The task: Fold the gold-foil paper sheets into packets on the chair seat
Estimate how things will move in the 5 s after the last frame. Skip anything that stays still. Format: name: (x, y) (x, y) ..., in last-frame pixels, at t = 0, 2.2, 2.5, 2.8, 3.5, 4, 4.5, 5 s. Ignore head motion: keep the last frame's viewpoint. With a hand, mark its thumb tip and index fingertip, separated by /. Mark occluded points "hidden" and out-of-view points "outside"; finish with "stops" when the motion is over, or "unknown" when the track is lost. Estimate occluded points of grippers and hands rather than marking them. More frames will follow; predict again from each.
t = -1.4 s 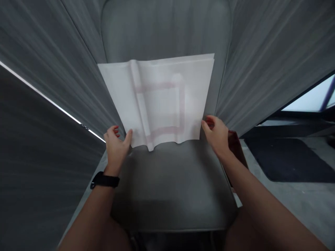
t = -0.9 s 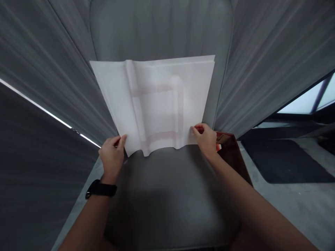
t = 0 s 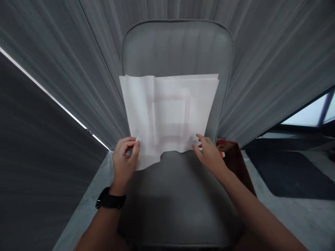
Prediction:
white paper sheet with orange-bordered gold foil: (167, 117) (157, 235) (165, 238) (184, 244) (180, 217) outside outside (198, 157)
left hand: (137, 142)/(137, 145) (117, 240)/(119, 241) (120, 236)/(121, 238) (119, 244)/(120, 242) (120, 240)/(137, 215) outside (82, 248)/(83, 244) (94, 147)/(93, 159)
right hand: (194, 146)/(194, 137) (197, 246)/outside outside outside/(247, 248) (239, 230)/(222, 207) outside outside (325, 167)/(311, 153)

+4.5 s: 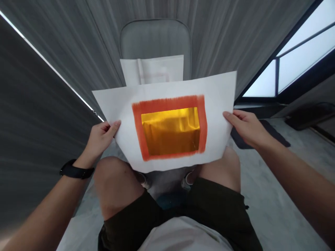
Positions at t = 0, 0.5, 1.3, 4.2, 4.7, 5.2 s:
white paper sheet with orange-bordered gold foil: (171, 129) (163, 91) (162, 140) (161, 143) (163, 145) (164, 134)
left hand: (120, 122)/(119, 131) (117, 91)/(116, 101) (132, 153)/(139, 147) (113, 144)/(114, 138) (128, 159)/(137, 151) (135, 135)/(131, 141)
right hand: (222, 113)/(219, 117) (210, 88)/(210, 85) (198, 149)/(190, 146) unknown

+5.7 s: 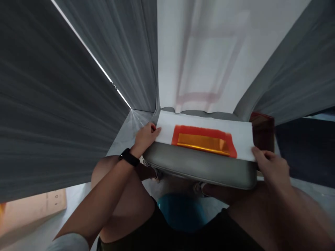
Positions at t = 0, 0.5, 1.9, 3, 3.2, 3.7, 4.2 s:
white paper sheet with orange-bordered gold foil: (203, 139) (202, 136) (197, 141) (198, 146) (201, 145) (197, 144) (197, 143)
left hand: (159, 129)/(155, 131) (157, 128)/(154, 130) (148, 134)/(151, 131) (148, 136)/(148, 131) (148, 135)/(149, 132) (147, 140)/(148, 135) (147, 140)/(149, 136)
right hand: (252, 146)/(254, 155) (197, 153)/(197, 139) (253, 147)/(253, 148) (263, 169)/(252, 172) (263, 165)/(251, 170) (253, 158)/(246, 162) (203, 152)/(206, 140)

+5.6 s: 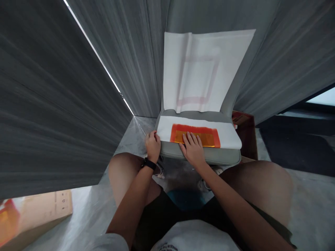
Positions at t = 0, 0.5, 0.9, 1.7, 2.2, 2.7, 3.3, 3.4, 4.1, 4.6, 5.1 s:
left hand: (155, 135)/(157, 132) (173, 136)/(174, 129) (171, 138)/(170, 131) (171, 138)/(170, 130) (174, 140)/(165, 129) (187, 140)/(179, 128) (185, 151)/(183, 140) (174, 150)/(172, 139) (156, 132)/(153, 128) (163, 129)/(155, 128) (168, 125)/(163, 127)
right hand: (180, 143)/(182, 135) (180, 144)/(182, 135) (180, 144)/(182, 135) (181, 144)/(182, 135) (202, 151)/(207, 137) (222, 152)/(229, 140) (222, 152)/(229, 141) (222, 152)/(229, 141) (234, 147)/(228, 143) (231, 140)/(231, 142) (236, 131)/(235, 132)

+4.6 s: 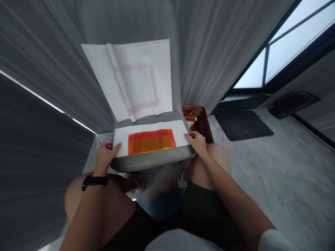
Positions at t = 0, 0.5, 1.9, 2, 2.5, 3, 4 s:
white paper sheet with orange-bordered gold foil: (151, 139) (154, 135) (152, 137) (153, 137) (153, 145) (149, 149) (149, 134)
left hand: (120, 143)/(112, 145) (122, 138)/(119, 141) (122, 127)/(117, 121) (123, 129)/(120, 124) (118, 154)/(119, 152) (115, 152)/(111, 140) (117, 123)/(113, 130)
right hand: (186, 134)/(187, 136) (187, 126)/(188, 126) (182, 120)/(185, 123) (182, 122)/(184, 125) (190, 147)/(185, 141) (187, 150)/(182, 147) (178, 101)/(178, 107)

